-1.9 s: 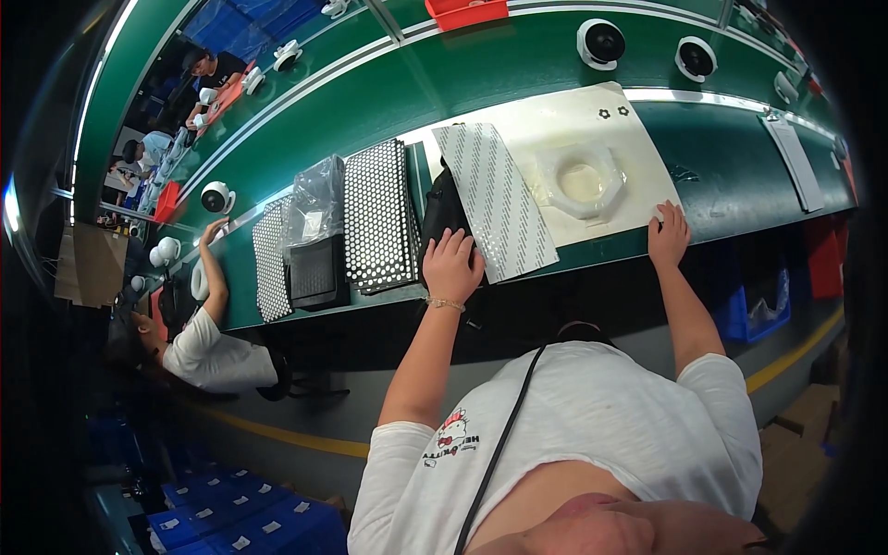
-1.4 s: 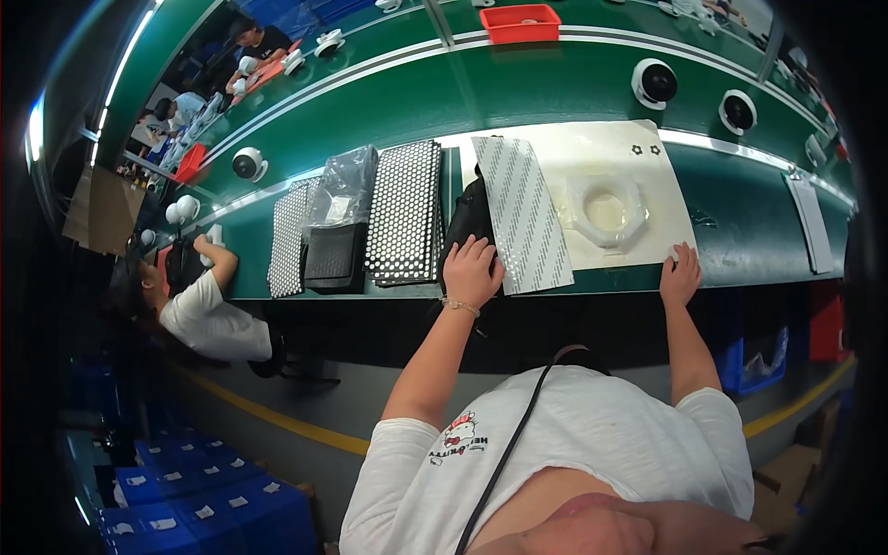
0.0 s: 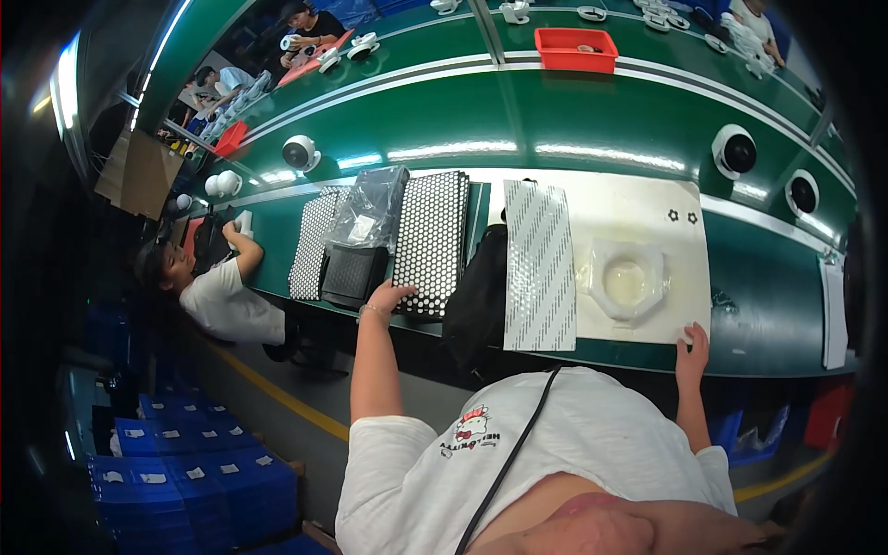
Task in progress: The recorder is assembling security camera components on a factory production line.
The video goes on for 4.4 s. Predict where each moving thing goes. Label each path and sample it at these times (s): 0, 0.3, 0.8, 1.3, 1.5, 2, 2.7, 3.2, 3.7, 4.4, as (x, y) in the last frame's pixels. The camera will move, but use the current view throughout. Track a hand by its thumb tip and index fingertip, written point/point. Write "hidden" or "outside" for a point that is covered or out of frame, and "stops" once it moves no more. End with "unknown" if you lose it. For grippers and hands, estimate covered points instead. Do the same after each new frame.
stack of black dotted adhesive pad sheets: (431, 241) (438, 191) (547, 229) (612, 182) (609, 206) (638, 295) (622, 277) (620, 286) stops
left hand: (415, 288)/(412, 280) (366, 262)/(362, 242) (440, 223)/(473, 189) (526, 140)/(549, 123) (532, 167)/(558, 152) (548, 251)/(576, 235) (550, 264)/(519, 207) (555, 269)/(545, 237) (565, 271)/(547, 225) (544, 247)/(544, 237)
right hand: (684, 339)/(689, 326) (666, 283)/(668, 269) (604, 288)/(646, 233) (606, 301)/(651, 232) (639, 273)/(697, 239) (692, 309)/(680, 295) (685, 314)/(688, 297) (684, 310)/(706, 283) (698, 308)/(715, 285) (690, 316)/(693, 316)

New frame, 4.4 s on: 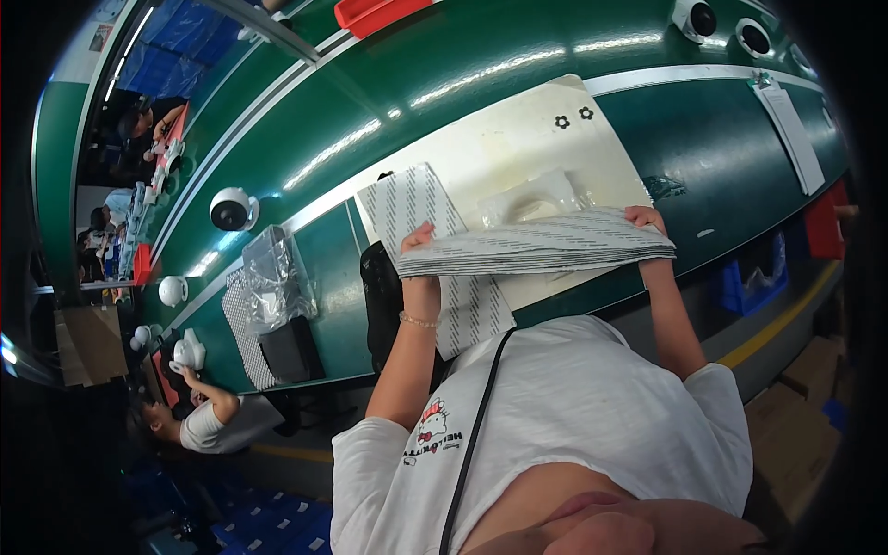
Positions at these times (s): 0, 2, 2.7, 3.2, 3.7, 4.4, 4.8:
stack of black dotted adhesive pad sheets: (538, 244) (540, 201) (543, 200) (535, 206) (532, 203) (539, 197) (537, 195)
left hand: (428, 244)/(425, 232) (448, 251)/(441, 224) (446, 250)/(435, 222) (429, 242)/(425, 233) (433, 241)/(421, 229) (427, 241)/(427, 227) (444, 257)/(437, 227)

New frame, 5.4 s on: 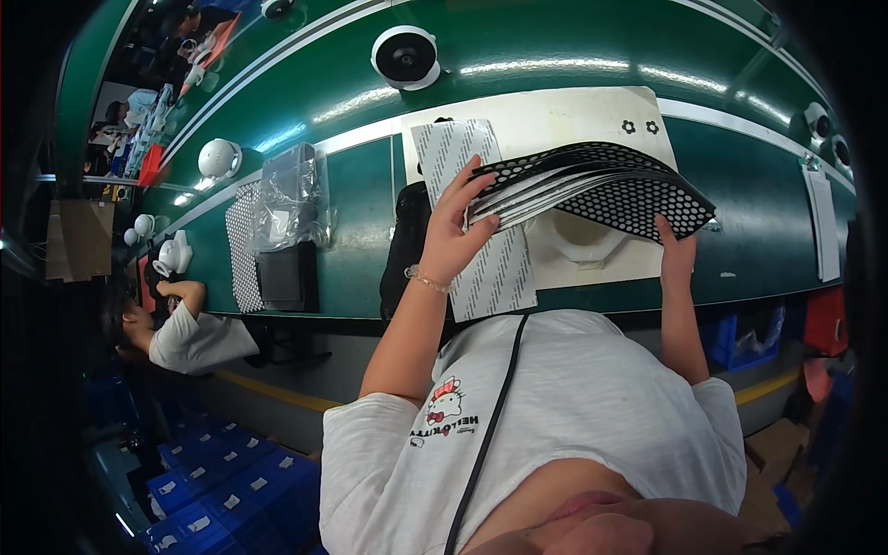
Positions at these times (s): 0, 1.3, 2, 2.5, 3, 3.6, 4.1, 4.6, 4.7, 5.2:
stack of black dotted adhesive pad sheets: (594, 182) (596, 181) (600, 181) (603, 179) (592, 229) (600, 230) (589, 216) (592, 215) (596, 210) (535, 189)
left hand: (494, 219)/(494, 180) (507, 221)/(504, 195) (487, 215)/(501, 202) (509, 228)/(519, 210) (503, 260)/(472, 208) (502, 254)/(504, 231) (491, 228)/(491, 192) (501, 238)/(502, 214) (505, 232)/(505, 210) (455, 244)/(449, 220)

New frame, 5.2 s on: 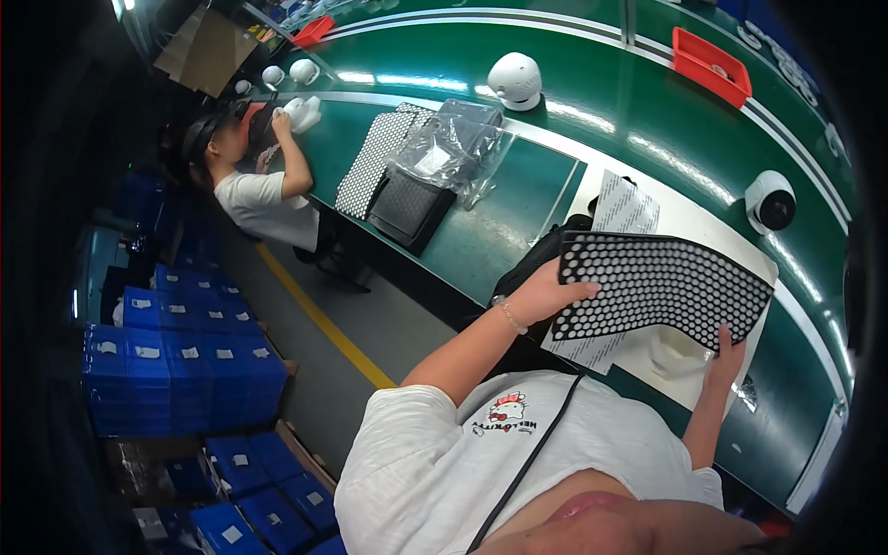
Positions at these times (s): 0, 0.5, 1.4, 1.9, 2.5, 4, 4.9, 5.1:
stack of black dotted adhesive pad sheets: (659, 284) (557, 208) (504, 195) stops
white dome security camera: (515, 80) (515, 80) (515, 80) (515, 80) (515, 80) (656, 109) (710, 323) (692, 333)
left hand: (599, 290)/(600, 266) (468, 235)/(464, 224) (461, 238)/(415, 233) (461, 249)/(437, 234) (461, 248)/(440, 234) (461, 248)/(442, 238) (435, 247)/(416, 242) (451, 228)/(435, 214)
right hand: (724, 325)/(733, 312) (681, 280)/(685, 251) (673, 326)/(674, 319) (672, 325)/(673, 320) (670, 326)/(671, 322) (632, 139)/(646, 133) (740, 315)/(735, 316) (723, 346)/(716, 343)

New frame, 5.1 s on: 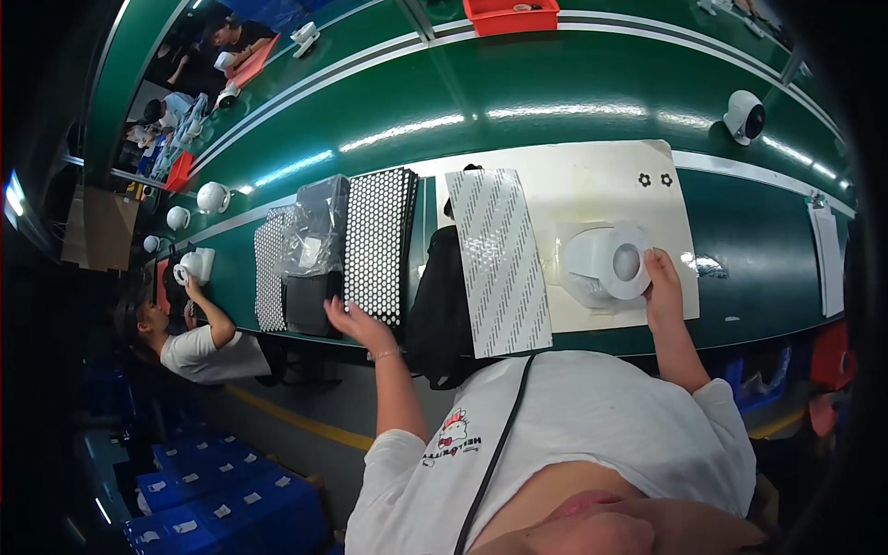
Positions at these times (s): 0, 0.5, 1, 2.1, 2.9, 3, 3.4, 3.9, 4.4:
single adhesive pad sheet with white backing: (501, 261) (490, 262) (496, 273) (509, 307) (511, 303) (512, 305) (511, 319) (521, 314) (517, 299)
left hand: (349, 303)/(332, 298) (460, 214)/(441, 203) (455, 223)/(455, 212) (501, 308)/(501, 272) (499, 285)/(496, 279) (501, 286)/(496, 281) (502, 294)/(494, 290) (511, 299)/(501, 295) (481, 296)/(472, 294)
right hand: (649, 251)/(642, 253) (695, 511)/(715, 487) (722, 551)/(732, 534) (518, 299)/(508, 266) (532, 278)/(534, 271) (533, 282)/(534, 273) (525, 301)/(516, 294) (531, 297)/(527, 279) (653, 242)/(668, 211)

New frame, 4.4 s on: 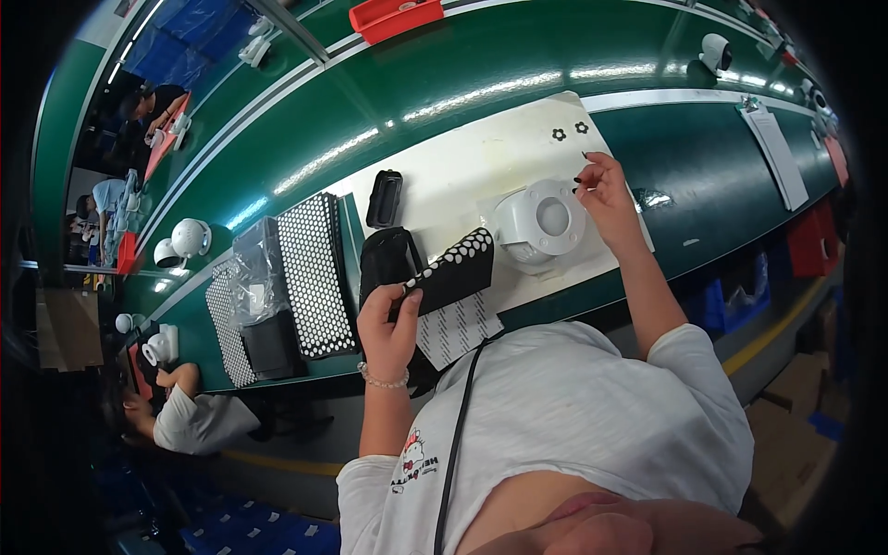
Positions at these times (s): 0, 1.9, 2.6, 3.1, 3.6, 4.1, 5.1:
single adhesive pad sheet with white backing: (455, 287) (459, 288) (466, 293) (471, 309) (469, 298) (470, 296) (441, 312)
white dome security camera: (540, 221) (540, 221) (540, 221) (540, 221) (540, 221) (540, 221) (534, 91)
left hand: (416, 295)/(407, 295) (420, 298)/(412, 294) (420, 296)/(408, 300) (446, 304)/(428, 311) (425, 302)/(410, 310) (425, 297)/(411, 305) (404, 317)/(394, 317)
right hand: (579, 190)/(586, 156) (554, 241)/(553, 232) (546, 266)/(547, 246) (492, 298)/(493, 280) (580, 244)/(582, 236) (582, 250)/(578, 242) (548, 96)/(551, 97)

